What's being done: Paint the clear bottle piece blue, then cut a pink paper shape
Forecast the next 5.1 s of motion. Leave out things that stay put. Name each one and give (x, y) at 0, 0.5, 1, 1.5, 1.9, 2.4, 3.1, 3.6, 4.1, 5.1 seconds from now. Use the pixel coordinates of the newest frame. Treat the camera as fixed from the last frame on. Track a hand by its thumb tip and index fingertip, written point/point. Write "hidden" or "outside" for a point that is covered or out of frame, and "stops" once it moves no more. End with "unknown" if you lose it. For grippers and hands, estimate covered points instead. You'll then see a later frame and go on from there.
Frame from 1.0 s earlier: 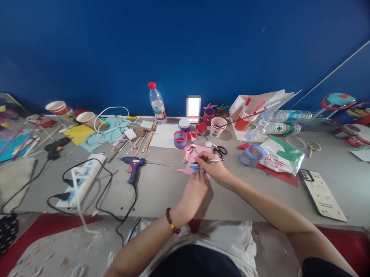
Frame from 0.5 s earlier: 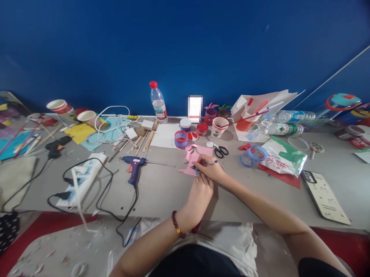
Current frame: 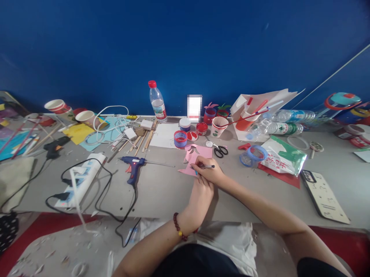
black and clear pen: (205, 167) (207, 167) (208, 167) (208, 166) (208, 165) (206, 163) (228, 166) (224, 184) (218, 188) (212, 163)
left hand: (203, 185)/(204, 179) (202, 185)/(205, 177) (203, 185)/(206, 175) (204, 185)/(206, 176) (205, 186)/(206, 178) (205, 186)/(206, 179) (197, 172)/(202, 169) (177, 165)/(194, 164) (196, 180)/(201, 169) (197, 194)/(199, 178)
right hand: (193, 165)/(197, 168) (196, 165)/(201, 169) (198, 167)/(203, 170) (199, 169)/(204, 171) (199, 169)/(204, 171) (196, 167)/(204, 169) (215, 159)/(216, 164) (217, 173)/(210, 182) (206, 177)/(202, 184) (197, 162)/(192, 158)

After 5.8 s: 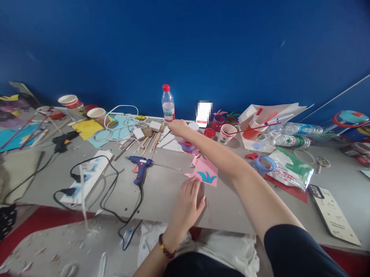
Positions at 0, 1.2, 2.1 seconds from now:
black and clear pen: (168, 132) (172, 139) (172, 139)
blue paper cutout: (206, 177) (205, 178) (225, 215)
left hand: (200, 195)/(202, 178) (202, 198)/(204, 184) (201, 197)/(205, 186)
right hand: (173, 131)/(170, 130) (211, 181)/(209, 176) (231, 230)/(230, 218)

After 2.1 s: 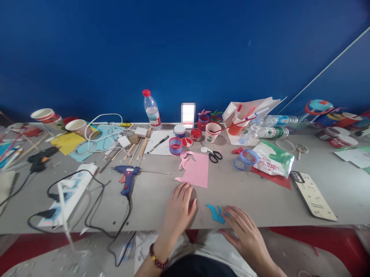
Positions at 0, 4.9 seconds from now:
blue paper cutout: (216, 213) (155, 163)
right hand: (223, 228)/(221, 216) (215, 155)/(212, 154)

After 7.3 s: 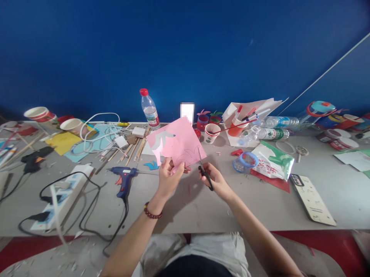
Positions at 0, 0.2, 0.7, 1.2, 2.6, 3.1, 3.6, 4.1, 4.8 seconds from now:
left hand: (187, 162)/(180, 161) (187, 161)/(180, 161) (186, 161)/(179, 161) (187, 161)/(179, 161) (189, 163)/(184, 163) (189, 164)/(185, 165) (190, 164)/(186, 165) (190, 165)/(188, 168) (193, 165)/(192, 171)

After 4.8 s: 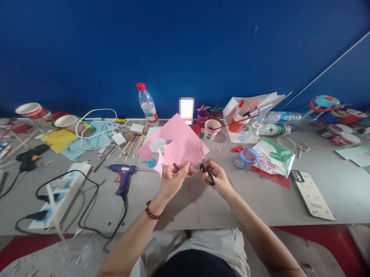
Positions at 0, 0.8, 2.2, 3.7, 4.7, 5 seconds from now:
pink paper sheet: (177, 142) (181, 146) (183, 150) (181, 150) (179, 142) (179, 142)
left hand: (193, 163)/(192, 169) (195, 165)/(194, 168) (199, 169)/(198, 174) (198, 168)/(197, 171) (188, 161)/(184, 162) (186, 160)/(182, 158)

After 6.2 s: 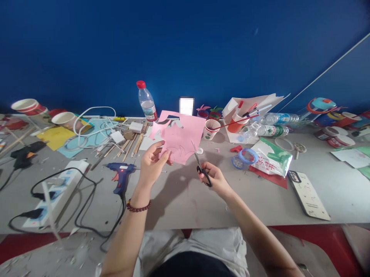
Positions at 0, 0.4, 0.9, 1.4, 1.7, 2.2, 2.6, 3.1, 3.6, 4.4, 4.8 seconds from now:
pink paper sheet: (179, 135) (179, 135) (175, 143) (186, 150) (190, 153) (183, 160) stops
black-handled scissors: (201, 168) (199, 169) (200, 170) (205, 187) (202, 193) (201, 195) (201, 195) (201, 195) (199, 197) stops
left hand: (170, 151)/(166, 144) (169, 149)/(164, 141) (170, 160)/(170, 140) (184, 167)/(182, 180) (185, 169)/(181, 179) (186, 169)/(181, 179) (185, 169)/(184, 176) (190, 171)/(191, 173) (186, 171)/(188, 180) stops
right hand: (197, 175)/(201, 173) (196, 176)/(199, 174) (196, 177)/(199, 175) (203, 198)/(204, 190) (204, 209)/(202, 198) (201, 210)/(201, 201) (201, 209)/(201, 202) (201, 207)/(200, 201) (199, 209)/(199, 203) (199, 209)/(200, 204) (195, 208)/(200, 204)

